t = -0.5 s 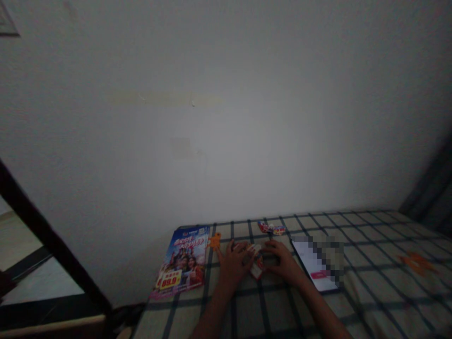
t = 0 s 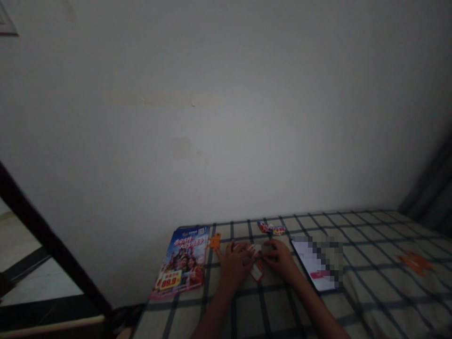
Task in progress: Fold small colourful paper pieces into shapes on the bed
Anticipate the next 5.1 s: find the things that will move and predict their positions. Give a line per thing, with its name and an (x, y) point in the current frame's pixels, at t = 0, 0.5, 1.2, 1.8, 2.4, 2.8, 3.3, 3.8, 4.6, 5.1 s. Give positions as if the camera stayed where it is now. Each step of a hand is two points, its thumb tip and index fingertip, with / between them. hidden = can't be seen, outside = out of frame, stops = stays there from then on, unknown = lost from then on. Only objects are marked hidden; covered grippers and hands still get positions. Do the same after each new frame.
left hand: (254, 258)/(255, 251) (255, 257)/(254, 250) (254, 257)/(255, 251) (255, 257)/(255, 249) (254, 258)/(254, 250) (255, 258)/(255, 250) (254, 258)/(255, 252) (254, 259)/(254, 250) (256, 268)/(252, 251) (253, 267)/(253, 252)
right hand: (263, 258)/(262, 256) (264, 248)/(262, 247) (263, 250)/(261, 246) (263, 262)/(260, 248) (267, 275)/(261, 251) (266, 263)/(263, 262) (265, 250)/(262, 248) (265, 251)/(261, 244) (262, 259)/(254, 255) (261, 261)/(253, 256)

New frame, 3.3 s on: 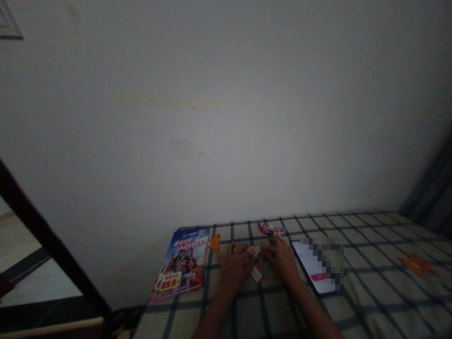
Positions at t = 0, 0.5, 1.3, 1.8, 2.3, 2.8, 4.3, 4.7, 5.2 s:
colourful folded paper piece: (257, 263) (259, 263) (253, 257) (252, 257) (252, 255) (252, 255) (253, 258) (254, 261) (256, 258)
left hand: (254, 259)/(255, 254) (254, 260)/(255, 252) (256, 269)/(252, 252) (253, 268)/(254, 254) (252, 263)/(254, 255) (251, 260)/(252, 256) (252, 256)/(254, 254) (253, 258)/(255, 254) (257, 264)/(254, 258)
right hand: (265, 251)/(262, 250) (265, 253)/(262, 246) (263, 261)/(255, 256) (261, 263)/(254, 258) (260, 265)/(252, 259) (259, 262)/(256, 262) (259, 257)/(255, 250) stops

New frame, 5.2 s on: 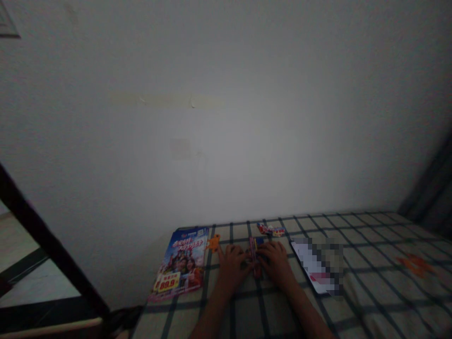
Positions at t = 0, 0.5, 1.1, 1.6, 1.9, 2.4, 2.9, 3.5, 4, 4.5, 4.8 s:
right hand: (260, 258)/(255, 253) (259, 257)/(255, 251) (262, 258)/(254, 251) (259, 255)/(255, 253) (257, 254)/(255, 253) (257, 265)/(255, 253) (258, 277)/(255, 256) (264, 269)/(257, 259) (261, 265)/(259, 262) stops

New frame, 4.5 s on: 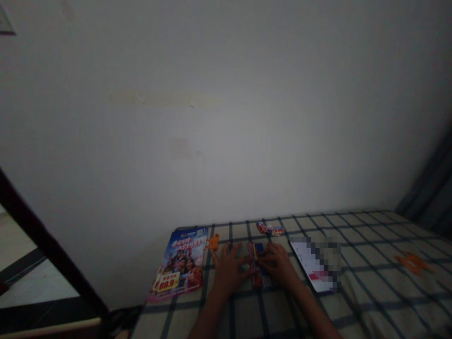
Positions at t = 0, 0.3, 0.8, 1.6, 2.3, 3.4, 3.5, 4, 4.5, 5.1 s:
left hand: (255, 271)/(251, 259) (256, 272)/(252, 260) (256, 271)/(252, 259) (255, 272)/(252, 260) (254, 272)/(252, 260) (254, 271)/(251, 259) (255, 271)/(252, 259) (255, 271)/(251, 260) (255, 271)/(251, 259) (252, 262)/(250, 250)
right hand: (260, 263)/(258, 261) (260, 263)/(258, 261) (260, 263)/(257, 262) (257, 249)/(254, 250) (258, 252)/(256, 251) (256, 243)/(256, 243) (256, 244)/(256, 244) (258, 254)/(257, 248) (260, 263)/(258, 255) (256, 251)/(257, 250)

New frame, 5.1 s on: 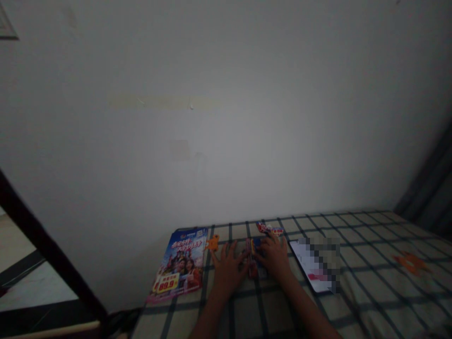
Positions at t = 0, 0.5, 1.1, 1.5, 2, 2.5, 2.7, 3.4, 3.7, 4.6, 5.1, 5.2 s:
right hand: (256, 252)/(257, 251) (256, 267)/(255, 250) (257, 279)/(256, 251) (259, 282)/(257, 251) (263, 267)/(259, 259) (262, 267)/(259, 265) (261, 260)/(257, 258) (261, 246)/(257, 244) (259, 247)/(257, 245) (260, 266)/(256, 251) (258, 276)/(256, 256) (257, 279)/(255, 258)

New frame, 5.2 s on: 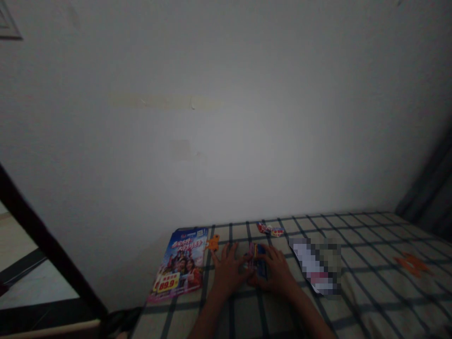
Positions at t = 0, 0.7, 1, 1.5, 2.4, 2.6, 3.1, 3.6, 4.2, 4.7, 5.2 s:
colourful folded paper piece: (256, 263) (256, 264) (255, 264) (255, 264) (266, 239) (275, 241) (258, 250) (253, 255) (253, 259) stops
left hand: (253, 270)/(250, 256) (251, 269)/(249, 252) (249, 267)/(243, 251) (247, 265)/(245, 250) (242, 261)/(239, 241) (242, 261)/(238, 241) (244, 259)/(246, 251) (246, 264)/(247, 253) (245, 264)/(242, 252) (246, 267)/(248, 255) (243, 265)/(246, 253)
right hand: (256, 279)/(255, 258) (256, 285)/(256, 258) (258, 277)/(257, 259) (265, 250)/(262, 243) (280, 247)/(279, 241) (278, 249)/(275, 242) (256, 267)/(255, 259) (262, 259)/(257, 248) (264, 256)/(261, 252) (263, 256)/(262, 250) (265, 259)/(261, 258)

